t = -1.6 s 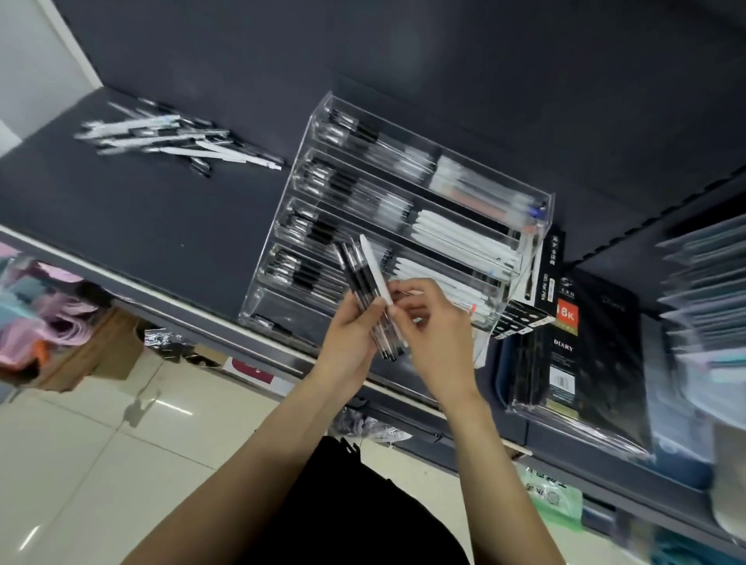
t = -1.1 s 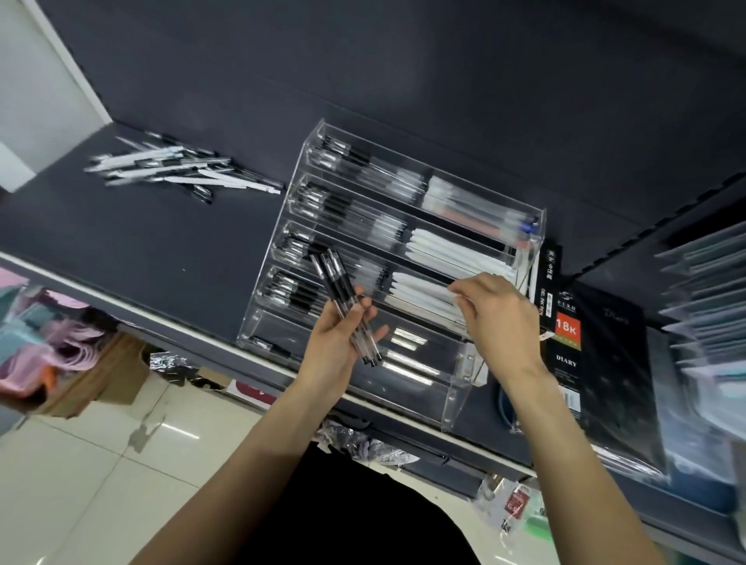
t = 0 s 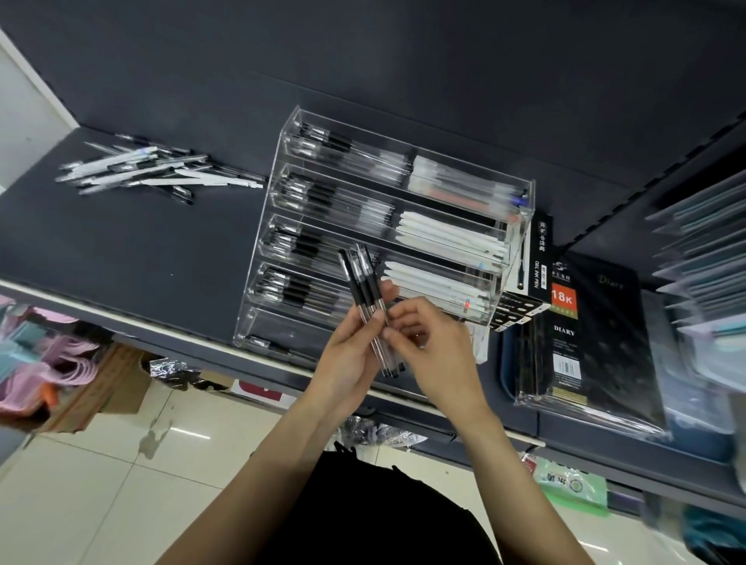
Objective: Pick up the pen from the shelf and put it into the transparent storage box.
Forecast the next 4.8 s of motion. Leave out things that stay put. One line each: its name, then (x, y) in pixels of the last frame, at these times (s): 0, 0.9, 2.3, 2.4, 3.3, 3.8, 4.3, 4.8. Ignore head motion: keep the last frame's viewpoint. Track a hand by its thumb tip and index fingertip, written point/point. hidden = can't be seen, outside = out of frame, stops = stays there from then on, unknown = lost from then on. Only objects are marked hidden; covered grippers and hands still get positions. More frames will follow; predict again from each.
black gel pen: (378, 309) (313, 341) hidden hidden hidden hidden hidden hidden
black gel pen: (372, 310) (217, 354) (297, 346) (297, 346) hidden hidden hidden hidden
black gel pen: (364, 311) (210, 360) (215, 384) (213, 384) hidden hidden hidden hidden
left hand: (384, 311)/(396, 287) (234, 356)/(245, 348) (247, 384)/(227, 376) (247, 384)/(231, 373) (282, 359)/(277, 338) (76, 262)/(83, 262) (87, 188)/(90, 164) (115, 184)/(112, 168)
right hand: (382, 331)/(387, 316) (337, 348)/(324, 334) (342, 355)/(329, 349) (337, 356)/(327, 350) (350, 367)/(343, 355) (214, 325)/(194, 312) (203, 190)/(199, 163) (215, 198)/(213, 187)

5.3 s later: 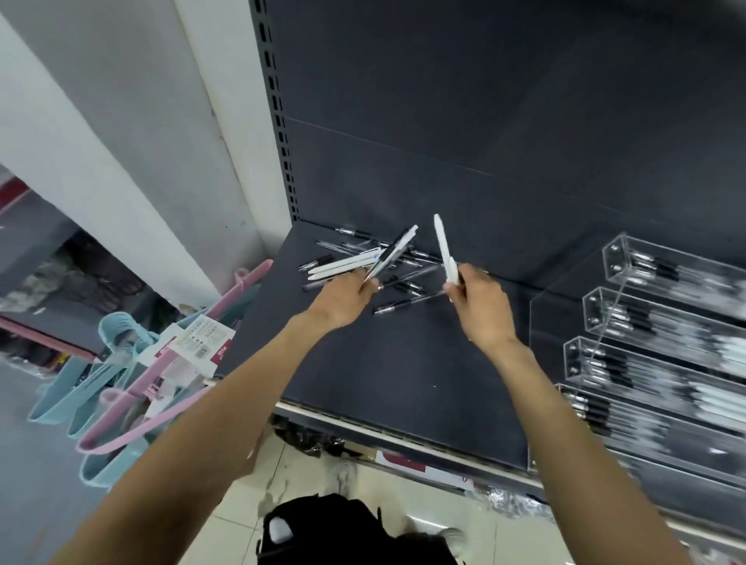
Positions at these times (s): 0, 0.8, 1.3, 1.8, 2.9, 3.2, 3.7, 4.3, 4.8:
white pen: (444, 248) (450, 343) (446, 370) (448, 405) (413, 346) (403, 346) (425, 390) (434, 338) (447, 350)
white pen: hidden (442, 328) (436, 366) (436, 387) (400, 347) (388, 349) (412, 385) (427, 334) (442, 343)
white pen: (393, 252) (428, 325) (427, 342) (423, 372) (388, 345) (377, 347) (402, 383) (413, 333) (435, 338)
black gel pen: hidden hidden hidden hidden (372, 343) (366, 347) (391, 379) (426, 348) (416, 336)
black gel pen: (386, 253) (411, 333) (408, 352) (407, 373) (363, 351) (361, 355) (381, 381) (396, 340) (410, 333)
left hand: (376, 278)/(372, 291) (417, 366)/(428, 358) (423, 391)/(438, 387) (419, 413)/(429, 421) (395, 381)/(409, 364) (395, 385)/(411, 383) (406, 421)/(422, 416) (423, 377)/(441, 390) (436, 369)/(457, 364)
right hand: (449, 281)/(454, 284) (440, 329)/(441, 322) (432, 354)/(434, 346) (434, 333)/(429, 322) (409, 402)/(405, 389) (410, 407)/(411, 414) (382, 347)/(390, 337) (446, 394)/(448, 390) (447, 420)/(442, 404)

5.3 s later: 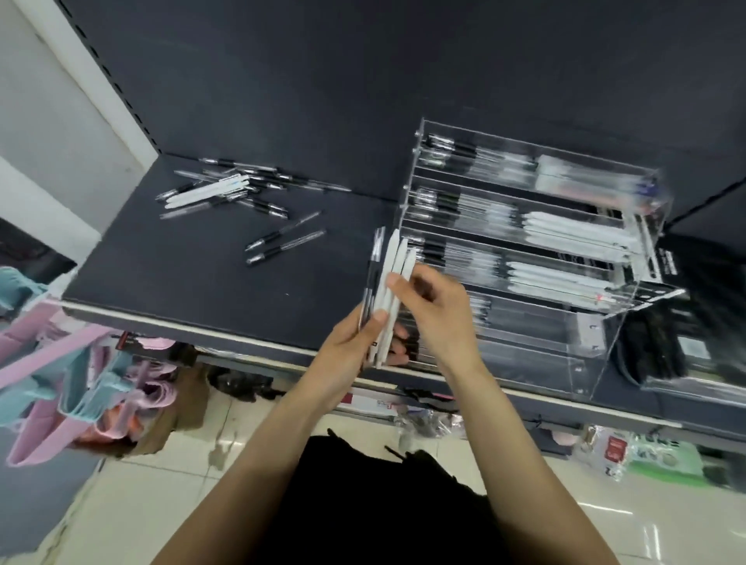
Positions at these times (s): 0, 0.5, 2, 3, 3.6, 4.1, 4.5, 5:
white pen: (397, 301) (653, 284) hidden (623, 365) (623, 365) (623, 365) hidden hidden
white pen: (390, 291) (475, 328) (583, 298) (537, 334) (584, 345) (584, 345) hidden hidden
white pen: (384, 283) (460, 323) (493, 319) (462, 340) (564, 281) (524, 320) (532, 319) (542, 318)
black gel pen: hidden hidden hidden (448, 330) (450, 329) (470, 326) (475, 349) (449, 314)
black gel pen: (371, 280) (451, 324) (482, 318) (441, 333) (442, 329) (459, 329) (465, 346) (379, 391)
left hand: (385, 311)/(402, 310) (475, 344)/(490, 337) (505, 344)/(518, 329) (468, 348)/(482, 334) (467, 346)/(477, 329) (462, 341)/(484, 328) (475, 358)/(487, 347) (402, 406)/(413, 396)
right hand: (388, 276)/(388, 287) (614, 288)/(608, 262) (571, 288)/(558, 280) (541, 319)/(529, 316) (572, 290)/(559, 274) (543, 320)/(526, 315) (518, 339)/(504, 321) (448, 327)/(444, 317)

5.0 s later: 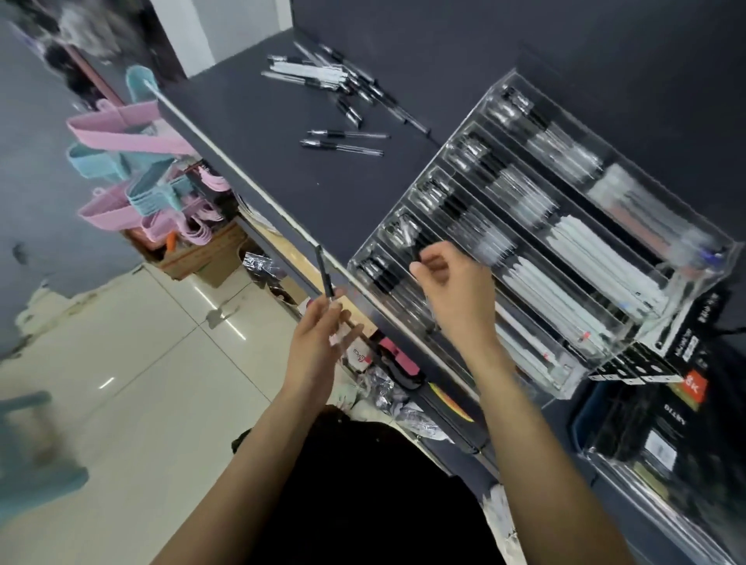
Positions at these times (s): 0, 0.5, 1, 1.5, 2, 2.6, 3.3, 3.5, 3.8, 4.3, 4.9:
black gel pen: (424, 254) (388, 287) hidden hidden hidden hidden hidden hidden hidden hidden hidden
black gel pen: (326, 280) (310, 289) (365, 285) hidden hidden hidden hidden hidden hidden hidden hidden
white pen: hidden hidden hidden hidden hidden (312, 69) (293, 58) (276, 55) (275, 74) (296, 139) hidden
white pen with blue mark: hidden hidden hidden hidden hidden (312, 61) (285, 45) (262, 53) (259, 73) (280, 140) (275, 239)
black gel pen: (342, 147) (342, 147) (342, 147) (342, 147) (342, 147) (326, 147) (344, 99) (314, 72) (297, 88) (320, 148) hidden
black gel pen: (347, 134) (347, 134) (347, 134) (347, 134) (347, 134) (328, 137) (336, 96) (305, 68) (287, 83) (311, 142) hidden
black gel pen: hidden hidden hidden hidden hidden hidden hidden (269, 55) (267, 74) (288, 140) hidden
left hand: (338, 304)/(351, 302) (328, 306)/(331, 301) (374, 288)/(368, 283) (375, 301)/(378, 287) (310, 217)/(317, 211) (279, 79)/(293, 53) (289, 65)/(300, 79) (275, 59)/(299, 63) (272, 81)/(294, 84) (288, 161)/(307, 169) (289, 270)/(301, 276)
right hand: (415, 263)/(419, 255) (395, 287)/(381, 273) (395, 315)/(391, 300) (425, 307)/(421, 304) (389, 268)/(382, 249) (343, 136)/(347, 126) (341, 113)/(345, 115) (305, 78)/(303, 69) (286, 89)/(287, 86) (289, 158)/(309, 178) (309, 205)/(301, 201)

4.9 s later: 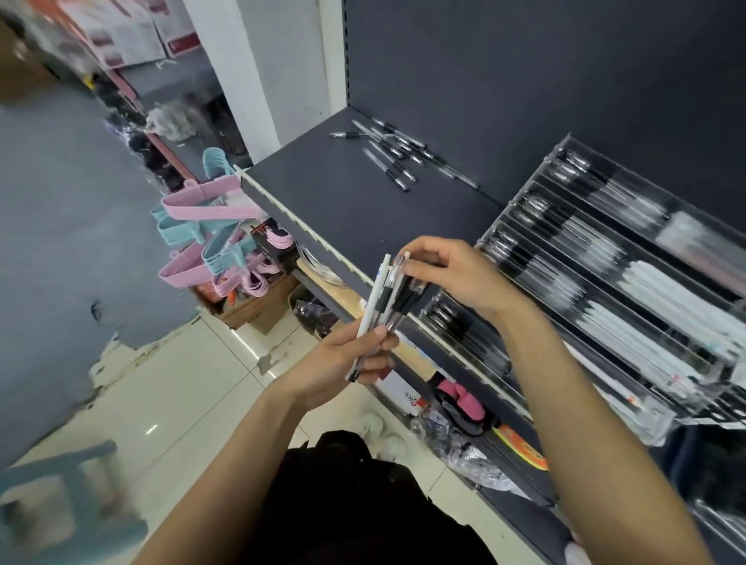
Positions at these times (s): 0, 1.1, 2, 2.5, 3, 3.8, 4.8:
white pen: hidden hidden (433, 274) (624, 377) (601, 369) hidden hidden
white pen with blue mark: (373, 301) (368, 274) (422, 266) (512, 342) (540, 405) (603, 366) hidden
black gel pen: hidden hidden (412, 262) (495, 329) (518, 391) (505, 351) (519, 377)
black gel pen: hidden hidden (407, 261) (496, 329) (524, 399) (506, 357) (516, 383)
black gel pen: hidden hidden (399, 261) (490, 326) (515, 396) (497, 360) (508, 384)
left hand: (387, 328)/(396, 332) (370, 295)/(370, 300) (427, 289)/(448, 284) (513, 347)/(531, 340) (545, 411)/(553, 393) (527, 381)/(542, 364) (526, 379)/(551, 371)
right hand: (400, 268)/(392, 265) (349, 252)/(363, 230) (425, 309)/(439, 306) (651, 417)/(652, 400) (647, 396)/(619, 384) (634, 403)/(626, 384) (529, 408)/(533, 389)

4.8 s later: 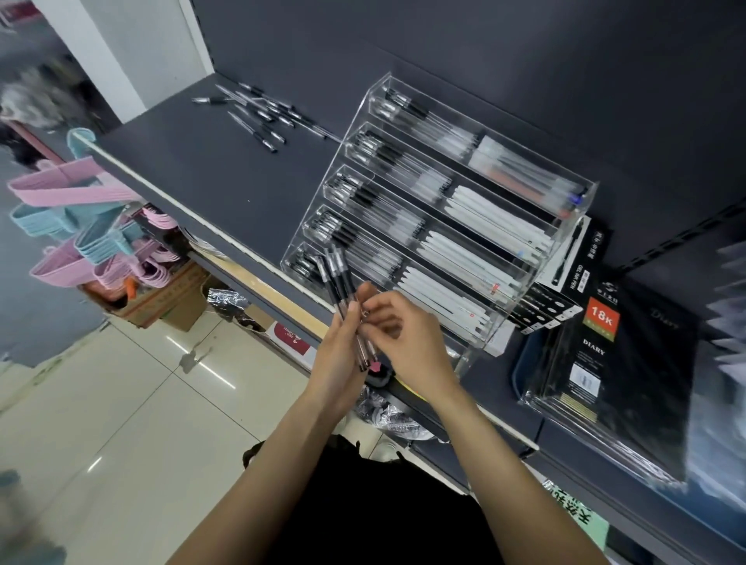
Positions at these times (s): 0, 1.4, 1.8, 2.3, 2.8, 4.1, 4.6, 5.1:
black gel pen: (356, 303) (309, 283) hidden hidden hidden hidden hidden hidden
black gel pen: (347, 306) (279, 295) (349, 270) hidden hidden hidden hidden hidden
black gel pen: (340, 309) (272, 294) (256, 311) (303, 320) (402, 327) (399, 331) stops
left hand: (357, 301)/(379, 291) (292, 300)/(312, 285) (273, 311)/(290, 306) (293, 301)/(315, 287) (346, 308)/(351, 289) (380, 316)/(370, 325) (374, 308)/(368, 315) (356, 311)/(366, 301)
right hand: (360, 327)/(363, 310) (330, 308)/(323, 298) (362, 303)/(356, 287) (313, 321)/(310, 311) (438, 336)/(422, 327) (435, 335)/(417, 324) (441, 338)/(415, 331) (431, 338)/(412, 329)

